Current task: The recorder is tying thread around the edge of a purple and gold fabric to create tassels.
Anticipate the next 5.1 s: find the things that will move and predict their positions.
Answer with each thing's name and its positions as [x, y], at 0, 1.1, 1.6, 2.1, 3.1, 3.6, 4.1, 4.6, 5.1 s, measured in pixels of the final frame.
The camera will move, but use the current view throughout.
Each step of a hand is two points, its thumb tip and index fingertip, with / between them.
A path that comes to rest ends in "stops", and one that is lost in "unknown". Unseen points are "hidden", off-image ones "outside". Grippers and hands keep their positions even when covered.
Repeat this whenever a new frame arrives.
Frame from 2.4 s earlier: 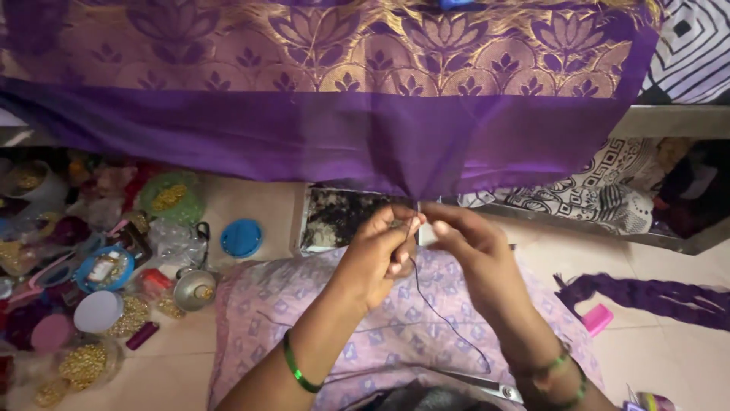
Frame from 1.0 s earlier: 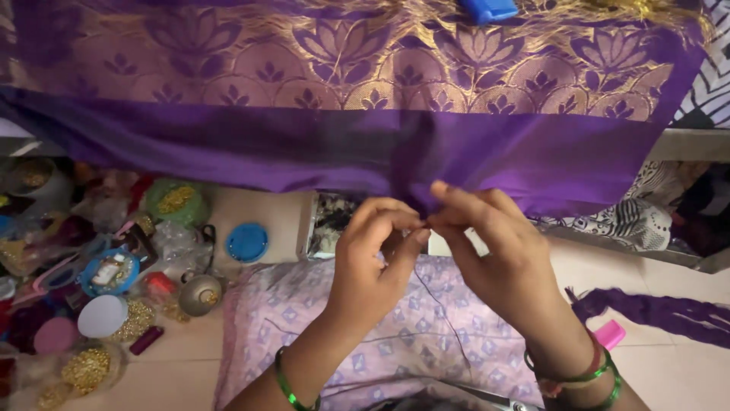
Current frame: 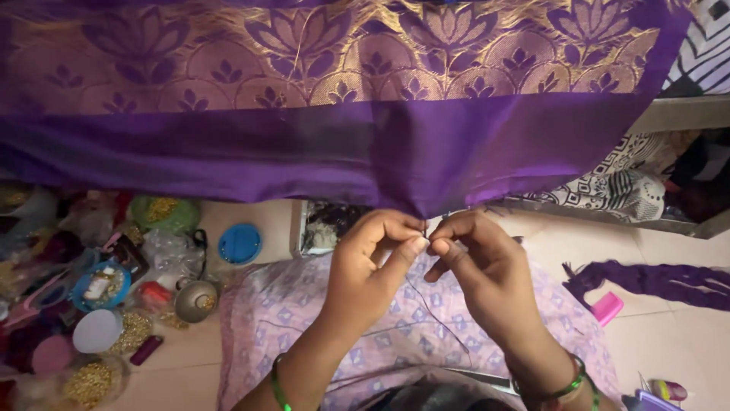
needle with purple thread: [429, 308] [419, 317] [407, 309] [417, 225] [407, 292] [419, 304] [407, 307] stops
purple and gold fabric: [354, 100] [361, 102] [345, 96] [346, 99] [346, 98] [346, 98] [346, 98] [335, 94] [333, 95]
left hand: [421, 245]/[418, 240] [425, 265]/[441, 239] [413, 235]/[408, 229] [415, 230]/[408, 221] [391, 221]/[390, 224] [406, 235]/[402, 235] [400, 228]/[407, 219] [406, 237]/[411, 220] [409, 230]/[417, 226]
right hand: [439, 245]/[437, 239] [457, 254]/[457, 251] [428, 228]/[440, 211] [432, 223]/[433, 211] [469, 222]/[462, 215] [425, 227]/[426, 220] [445, 222]/[449, 214] [427, 232]/[429, 228] [391, 182]/[386, 127]

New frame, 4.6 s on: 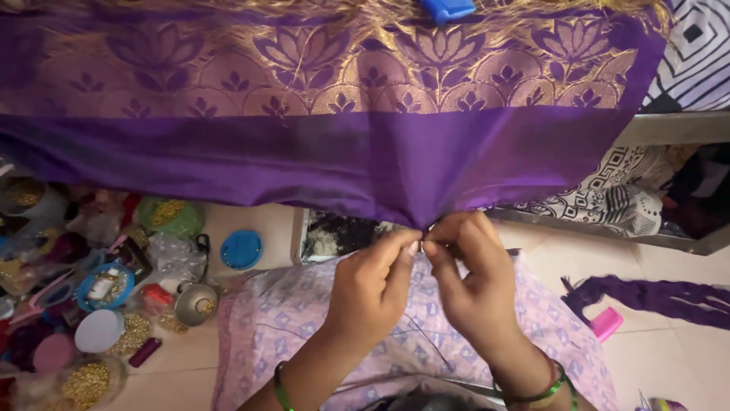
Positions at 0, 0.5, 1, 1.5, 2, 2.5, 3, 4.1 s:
large black-handled scissors: [490, 393] [490, 393] [490, 393] outside outside [591, 288] [534, 208] [552, 296]
needle with purple thread: [413, 322] [412, 321] [415, 326] [415, 329] [425, 326] [425, 318] [433, 309] [422, 298]
purple and gold fabric: [342, 110] [340, 111] [340, 111] [367, 131] [312, 105] [312, 105] [312, 105] [337, 108]
left hand: [410, 249]/[414, 233] [412, 242]/[420, 238] [413, 244]/[419, 237] [415, 219]/[414, 218] [387, 232]/[373, 226] [433, 55]/[411, 58] [410, 49]/[395, 55] [414, 198]/[412, 197]
right hand: [430, 245]/[432, 241] [395, 196]/[392, 144] [707, 196]/[707, 184] unknown

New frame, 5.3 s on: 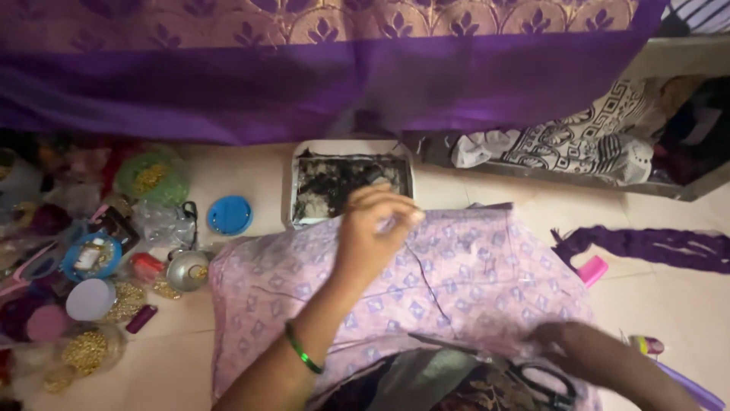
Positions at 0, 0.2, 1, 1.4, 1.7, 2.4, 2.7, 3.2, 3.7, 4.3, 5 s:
needle with purple thread: [421, 272] [433, 294] [497, 230] [379, 254] [371, 224] [367, 226] [385, 207] [447, 232] [431, 253] [416, 203] [362, 159]
purple and gold fabric: [325, 51] [325, 51] [332, 50] [334, 43] [335, 43] [334, 42] [332, 51] [324, 52] [324, 52] [323, 45] [304, 33]
left hand: [418, 219]/[411, 217] [453, 255]/[448, 253] [369, 155]/[364, 160] [387, 169]/[383, 180] [393, 172]/[393, 196] [393, 173]/[387, 195] [386, 168]/[382, 178] [383, 172]/[390, 168] [384, 169]/[390, 173] [379, 167]/[387, 168] [368, 169]/[368, 155]
right hand: [537, 366]/[516, 342] [454, 292]/[451, 247] [593, 233]/[590, 236] [425, 174]/[419, 171] [410, 184]/[405, 179] [427, 184]/[431, 169] [406, 213]/[405, 210] [499, 290]/[496, 286] [466, 320]/[466, 312] [456, 219]/[443, 207] [392, 164]/[360, 143]

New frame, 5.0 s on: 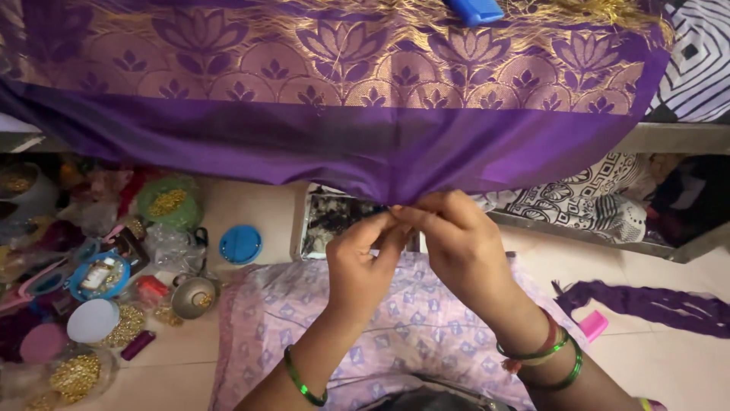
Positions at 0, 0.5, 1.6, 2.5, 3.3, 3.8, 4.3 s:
needle with purple thread: [399, 219] [409, 254] [416, 248] [411, 214] [404, 296] [410, 271] [413, 227]
purple and gold fabric: [354, 105] [367, 110] [362, 109] [357, 106] [360, 110] [364, 110] [372, 111]
right hand: [428, 227]/[402, 208] [464, 230]/[458, 215] [444, 244]/[443, 225] [678, 279]/[684, 281] [443, 260]/[437, 251] [428, 237]/[425, 227] [442, 219]/[443, 217]

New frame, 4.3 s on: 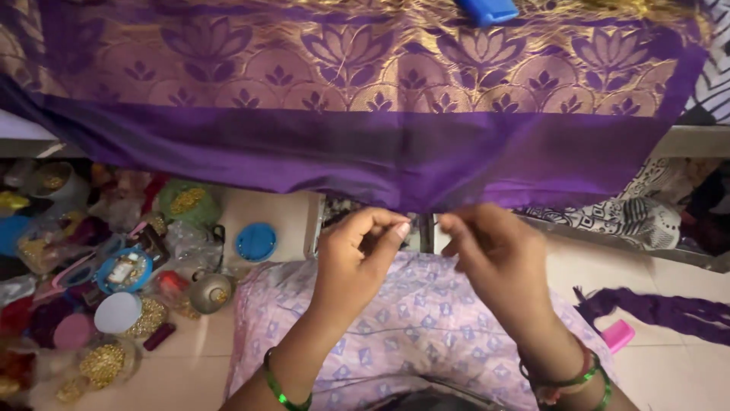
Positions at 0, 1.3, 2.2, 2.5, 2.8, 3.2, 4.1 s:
needle with purple thread: [416, 228] [405, 225] [418, 238] [417, 237] [429, 238] [423, 235] [412, 228]
purple and gold fabric: [374, 111] [367, 113] [368, 112] [365, 112] [367, 111] [357, 112] [363, 111]
left hand: [401, 226]/[401, 222] [404, 228]/[400, 225] [407, 241]/[406, 239] [402, 239]/[398, 241] [420, 251]/[419, 244] [409, 255]/[418, 236] [404, 236]/[400, 227]
right hand: [446, 220]/[447, 218] [420, 231]/[410, 213] [436, 243]/[433, 238] [447, 237]/[440, 237] [433, 258]/[438, 254] [430, 242]/[437, 242] [428, 230]/[425, 218]

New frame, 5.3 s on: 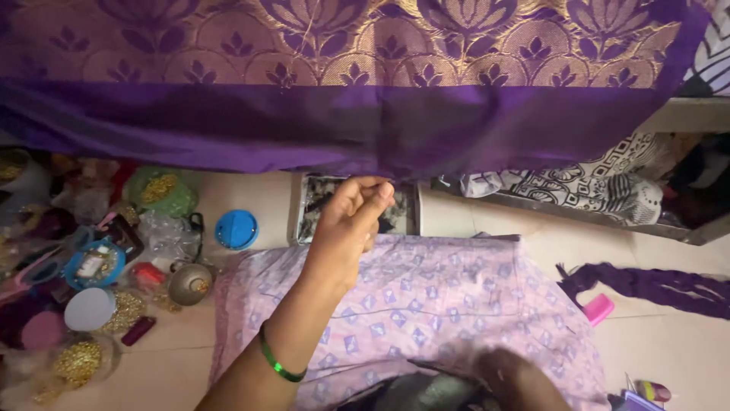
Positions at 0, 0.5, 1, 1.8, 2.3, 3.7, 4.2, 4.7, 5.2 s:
large black-handled scissors: [468, 379] [498, 358] [523, 341] [473, 315] [470, 361] stops
needle with purple thread: [394, 194] [390, 195] [386, 198] [366, 219] [340, 317] [394, 241] [404, 221] [399, 221] [402, 259]
purple and gold fabric: [356, 86] [343, 85] [338, 80] [338, 80] [338, 80] [359, 82] [357, 81] [361, 83] [353, 83]
left hand: [383, 189]/[387, 186] [384, 191]/[383, 194] [383, 203]/[381, 203] [369, 213]/[364, 215] [465, 296]/[465, 292] [398, 198]/[393, 223] [400, 200]/[398, 227] [395, 202]/[390, 223] [388, 202]/[391, 202]

